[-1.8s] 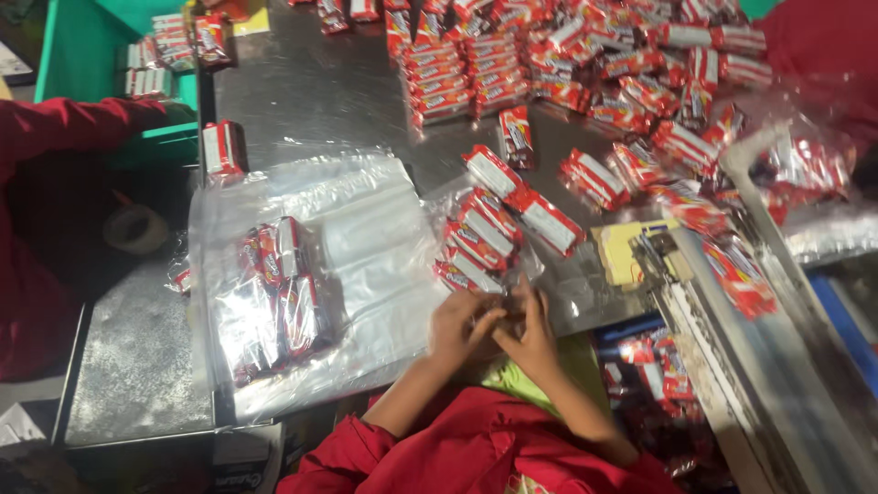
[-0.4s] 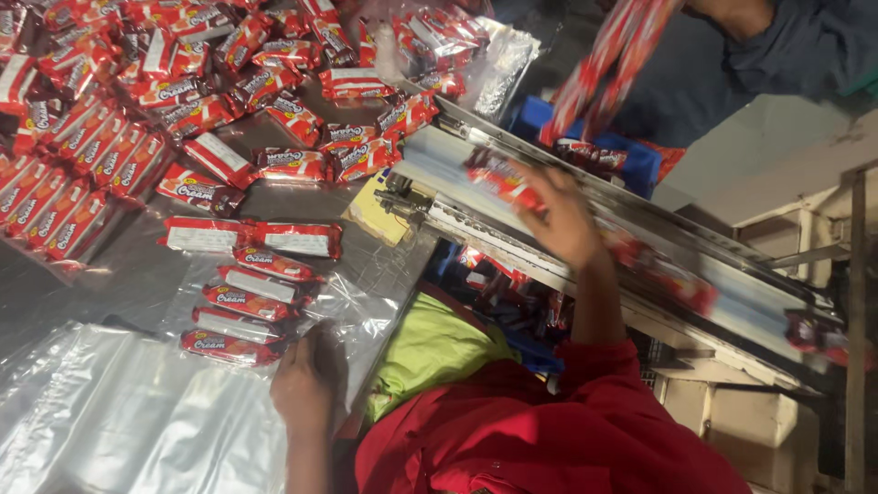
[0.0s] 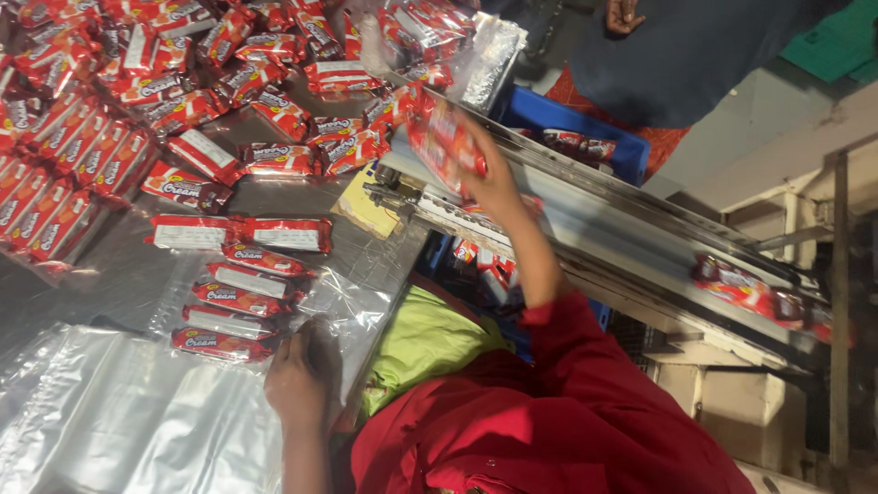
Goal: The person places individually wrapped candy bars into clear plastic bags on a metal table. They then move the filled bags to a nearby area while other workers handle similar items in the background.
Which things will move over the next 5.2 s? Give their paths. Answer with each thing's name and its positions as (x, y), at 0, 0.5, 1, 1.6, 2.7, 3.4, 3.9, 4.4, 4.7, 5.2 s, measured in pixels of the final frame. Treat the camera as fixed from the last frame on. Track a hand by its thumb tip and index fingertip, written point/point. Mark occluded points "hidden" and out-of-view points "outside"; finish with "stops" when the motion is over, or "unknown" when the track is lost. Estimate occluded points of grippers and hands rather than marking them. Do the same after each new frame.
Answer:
clear plastic bag: (274, 310) (273, 311) (290, 298) (290, 301) (270, 304) stops
bunch of red wrapped candy bars: (446, 141) (447, 135) (326, 220) (287, 218) (373, 354) (313, 301) stops
bunch of red wrapped candy bars: hidden hidden hidden hidden hidden hidden hidden (454, 169) (322, 175) (200, 80)
left hand: (315, 340)/(309, 324) (316, 340)/(308, 331) (316, 343)/(308, 333) (315, 344)/(309, 338) (269, 344)/(278, 337) (336, 350)/(302, 340) (344, 342)/(311, 338) (342, 344)/(310, 345) (331, 348)/(300, 345) (329, 355)/(298, 355)
right hand: (454, 162)/(464, 114) (470, 161)/(480, 124) (339, 244)/(339, 194) (292, 237)/(293, 171) (379, 340)/(355, 317) (376, 367)/(367, 354) (485, 195)/(498, 154) (455, 190)/(462, 142) (333, 196)/(327, 161) (191, 116)/(218, 67)

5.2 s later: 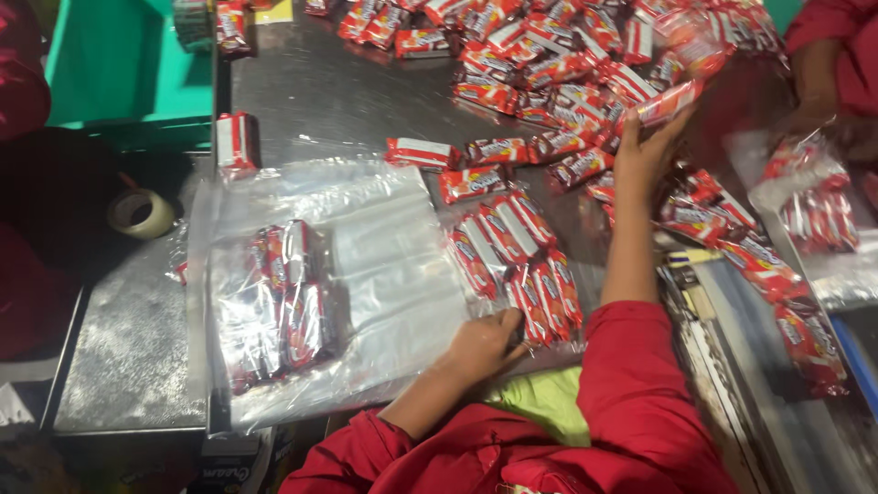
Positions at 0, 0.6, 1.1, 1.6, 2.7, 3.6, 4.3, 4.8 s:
clear plastic bag: (519, 266) (515, 273) (525, 276) (511, 268) (432, 88) stops
bunch of red wrapped candy bars: (661, 106) (421, 118) (552, 166) (530, 398) hidden hidden hidden hidden
bunch of red wrapped candy bars: hidden hidden hidden hidden hidden hidden (820, 330) outside
left hand: (531, 346)/(512, 322) (529, 349)/(511, 324) (534, 348)/(518, 323) (506, 316)/(504, 318) (536, 386)/(545, 364) (508, 363)/(507, 342) (516, 343)/(502, 334) (514, 343)/(516, 336)
right hand: (626, 120)/(681, 108) (428, 155)/(418, 113) (549, 194)/(559, 137) (560, 422)/(543, 379) (586, 262)/(573, 238) (670, 218)/(688, 188) (794, 351)/(834, 318) (811, 383)/outside

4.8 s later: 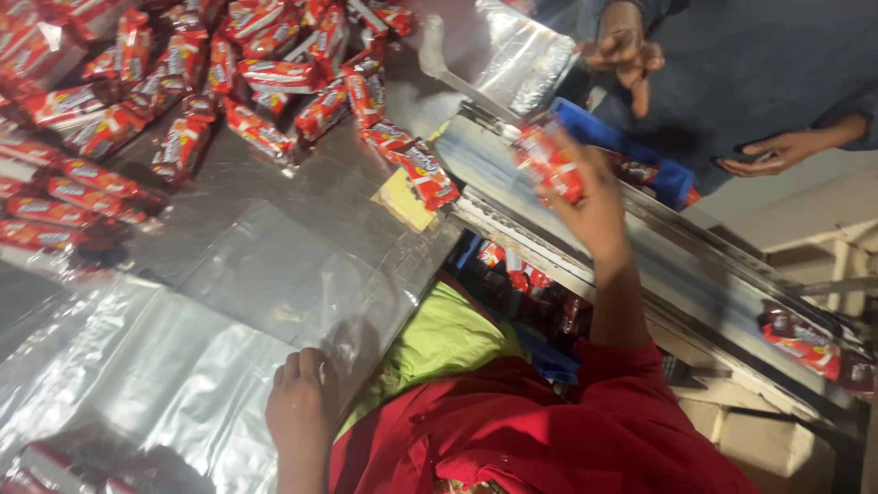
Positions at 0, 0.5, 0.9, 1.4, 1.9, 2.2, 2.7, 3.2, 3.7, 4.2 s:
clear plastic bag: (291, 288) (283, 277) (271, 282) (309, 275) (305, 273) (298, 283) (308, 277) (321, 280) (306, 275) (301, 269)
bunch of red wrapped candy bars: (549, 162) (326, 318) (289, 311) (333, 302) (324, 288) stops
red wrapped candy bar: hidden hidden hidden hidden hidden hidden (288, 142) (298, 138) (338, 222) (336, 222)
left hand: (328, 364)/(323, 358) (334, 330)/(329, 317) (322, 348)/(309, 332) (374, 354)/(330, 345) (361, 331)/(340, 339) (358, 335)/(340, 344) (364, 332)/(346, 337) (367, 339)/(349, 342) (359, 333)/(342, 339) (357, 329)/(338, 337)
right hand: (527, 197)/(543, 136) (363, 346)/(343, 290) (340, 342)/(322, 314) (351, 338)/(347, 302) (454, 241)/(459, 196) (360, 258)/(354, 204) (377, 139)/(392, 98) (277, 132)/(280, 86) (346, 240)/(320, 181) (343, 245)/(332, 199)

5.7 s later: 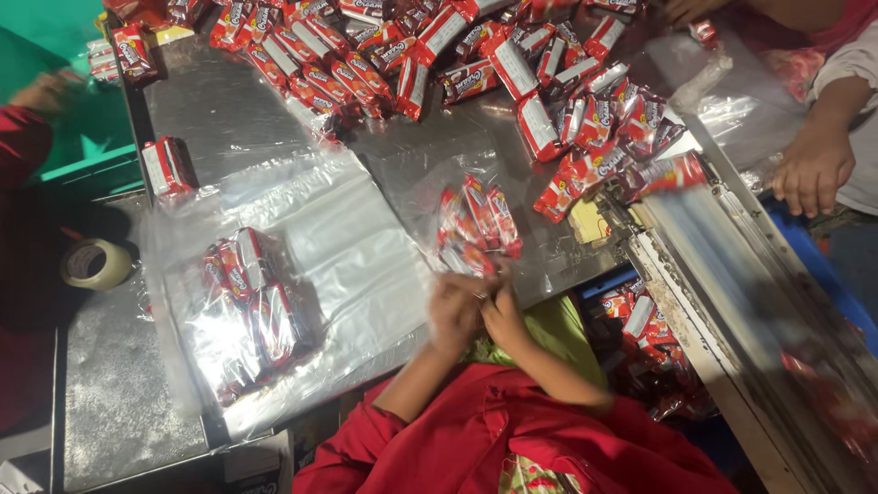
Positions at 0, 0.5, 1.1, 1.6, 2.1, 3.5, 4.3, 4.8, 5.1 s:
clear plastic bag: (469, 222) (481, 242) (474, 224) (479, 220) (472, 219) (471, 224) (482, 229) (478, 223) (473, 217)
bunch of red wrapped candy bars: (471, 231) (464, 223) (460, 200) stops
bunch of red wrapped candy bars: hidden hidden hidden hidden hidden (511, 81) (538, 118) (606, 24) (632, 47)
left hand: (474, 287)/(478, 281) (529, 341)/(538, 332) (467, 260)/(470, 249) (480, 250)/(479, 244) (470, 256)/(473, 244) (472, 266)/(470, 250) (465, 261)/(469, 247) (469, 257)/(468, 244) (469, 253)/(468, 239)
right hand: (474, 285)/(490, 255) (454, 302)/(469, 253) (685, 278)/(743, 244) (583, 147)/(599, 111) (603, 224)/(622, 195) (492, 113)/(528, 62) (543, 141)/(541, 98) (562, 65)/(623, 12) (597, 81)/(662, 22)

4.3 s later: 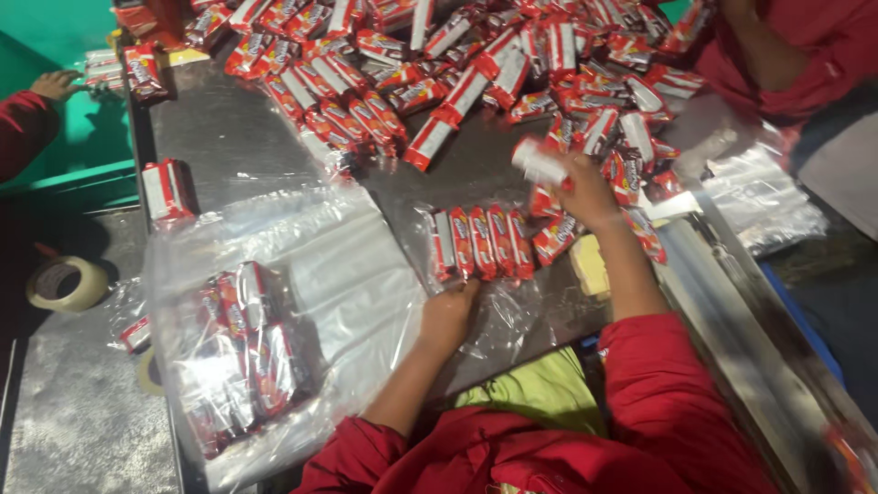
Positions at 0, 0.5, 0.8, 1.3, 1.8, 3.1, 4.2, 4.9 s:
clear plastic bag: (487, 268) (479, 260) (474, 254) (479, 263) (477, 258) (469, 253) (474, 241) (475, 250)
bunch of red wrapped candy bars: (543, 165) (608, 83) (633, 105) (620, 164) (537, 368) (510, 274) (522, 271) (522, 271)
left hand: (470, 300)/(474, 286) (474, 295)/(473, 282) (474, 292)/(473, 277) (475, 299)/(475, 286) (481, 289)/(470, 286) (501, 322)/(489, 314) (515, 314)/(493, 298) (514, 317)/(493, 301)
right hand: (547, 185)/(546, 146) (566, 117)/(623, 73) (599, 133)/(660, 84) (582, 182)/(632, 149) (564, 345)/(531, 304) (509, 291)/(514, 271) (570, 156)/(611, 122) (677, 288)/(711, 243)

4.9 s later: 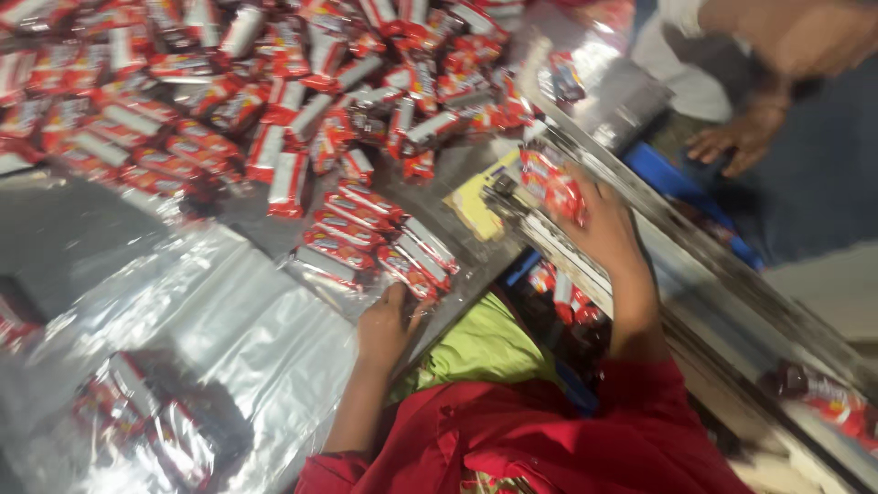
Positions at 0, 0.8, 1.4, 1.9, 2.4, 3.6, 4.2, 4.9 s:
clear plastic bag: (373, 250) (338, 248) (189, 185) (229, 169) stops
bunch of red wrapped candy bars: (418, 259) (377, 241) (221, 187) (259, 166) stops
pair of red wrapped candy bars: (553, 185) (368, 285) (208, 229) (234, 205) stops
left hand: (426, 305)/(402, 297) (372, 326)/(359, 316) (389, 353)/(367, 332) (391, 332)/(391, 314) (417, 305)/(398, 304) (431, 308)/(426, 300) stops
right hand: (557, 223)/(570, 171) (392, 306)/(413, 252) (243, 184)/(232, 179) (446, 266)/(434, 256) (572, 287)/(564, 261) (464, 324)/(466, 280) (465, 324)/(468, 282) (472, 330)/(474, 283)

